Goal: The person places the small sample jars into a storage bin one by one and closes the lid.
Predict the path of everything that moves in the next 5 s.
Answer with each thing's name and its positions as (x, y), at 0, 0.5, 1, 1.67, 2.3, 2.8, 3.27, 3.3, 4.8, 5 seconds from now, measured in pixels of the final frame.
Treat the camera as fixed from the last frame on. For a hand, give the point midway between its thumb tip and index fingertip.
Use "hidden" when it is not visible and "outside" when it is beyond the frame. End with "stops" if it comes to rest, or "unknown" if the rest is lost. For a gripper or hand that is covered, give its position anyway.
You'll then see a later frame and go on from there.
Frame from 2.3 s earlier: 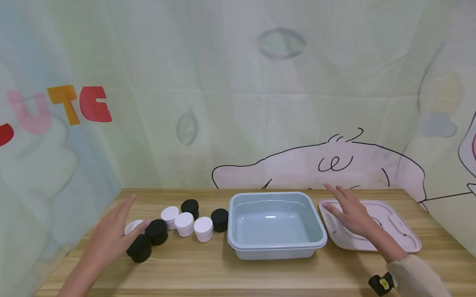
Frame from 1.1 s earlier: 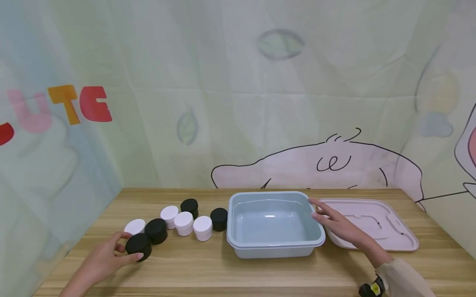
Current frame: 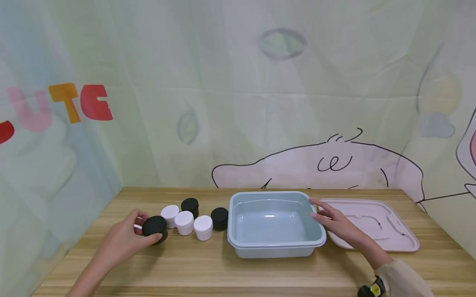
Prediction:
small black jar: (154, 229) (194, 209) (244, 209) (290, 223) (303, 233) stops
left hand: (149, 226) (188, 207) (236, 206) (280, 220) (291, 232) (288, 231) (259, 216) (256, 214) (133, 209) (129, 214)

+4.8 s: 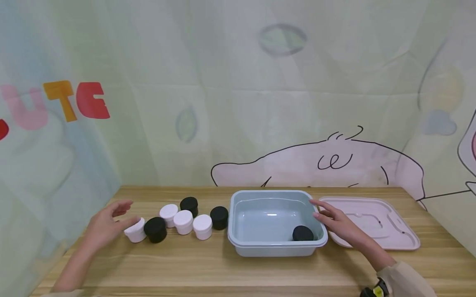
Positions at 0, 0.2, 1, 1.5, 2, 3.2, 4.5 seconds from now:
small white jar: (135, 230) (135, 230) (136, 228) (132, 220) (148, 201) (250, 199) (283, 233)
left hand: (131, 208) (127, 214) (129, 223) (127, 216) (142, 197) (243, 198) (272, 231)

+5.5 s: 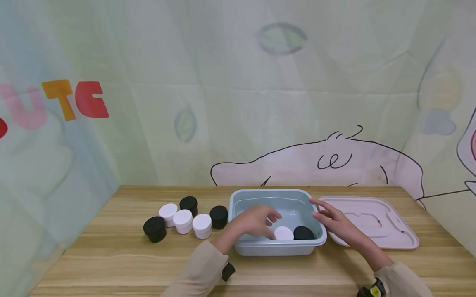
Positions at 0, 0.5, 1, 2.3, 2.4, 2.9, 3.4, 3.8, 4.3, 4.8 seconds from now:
small black jar: (155, 229) (155, 229) (155, 229) (156, 229) (156, 229) (152, 213) (191, 204) (224, 202) (252, 214) (264, 227)
left hand: (268, 227) (224, 204) (167, 201) (150, 223) (150, 223) (149, 208) (185, 199) (217, 199) (246, 211) (258, 224)

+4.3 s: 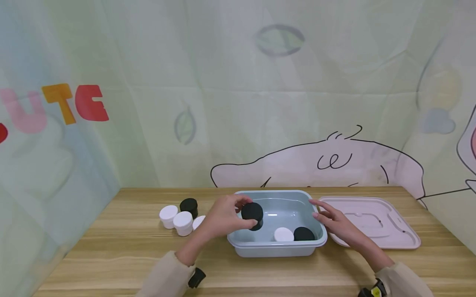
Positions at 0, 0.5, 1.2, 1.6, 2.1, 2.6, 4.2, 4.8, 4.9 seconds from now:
small black jar: (252, 215) (264, 228) (265, 233) stops
small white jar: (169, 216) (169, 216) (169, 216) (169, 216) (169, 216) (169, 216) (168, 215) (169, 199) (171, 198)
left hand: (246, 212) (258, 225) (256, 231) (255, 234) (247, 220) (201, 203) (162, 211) (162, 195) (165, 194)

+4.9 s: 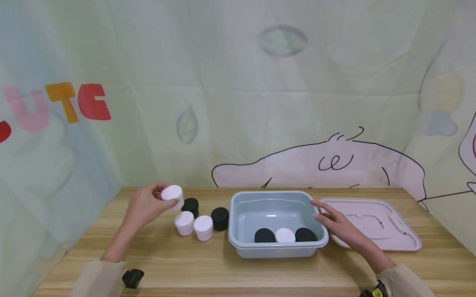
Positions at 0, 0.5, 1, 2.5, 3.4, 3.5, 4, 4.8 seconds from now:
small white jar: (173, 197) (190, 195) (219, 200) (246, 228) (247, 235) stops
left hand: (166, 193) (183, 192) (211, 198) (238, 226) (238, 234) (238, 234) (240, 233) (190, 208)

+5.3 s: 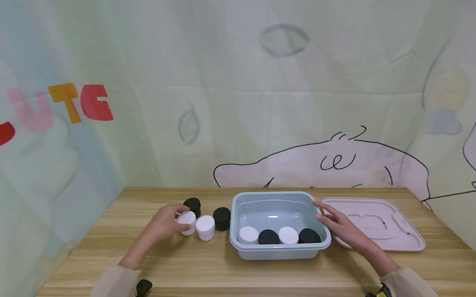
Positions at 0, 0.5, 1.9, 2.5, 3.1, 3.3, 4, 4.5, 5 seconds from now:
small white jar: (187, 223) (187, 223) (224, 195) (263, 197) (295, 206) (300, 209) (304, 220) stops
left hand: (182, 217) (182, 219) (218, 192) (257, 195) (288, 204) (292, 207) (294, 220) (293, 221) (276, 204)

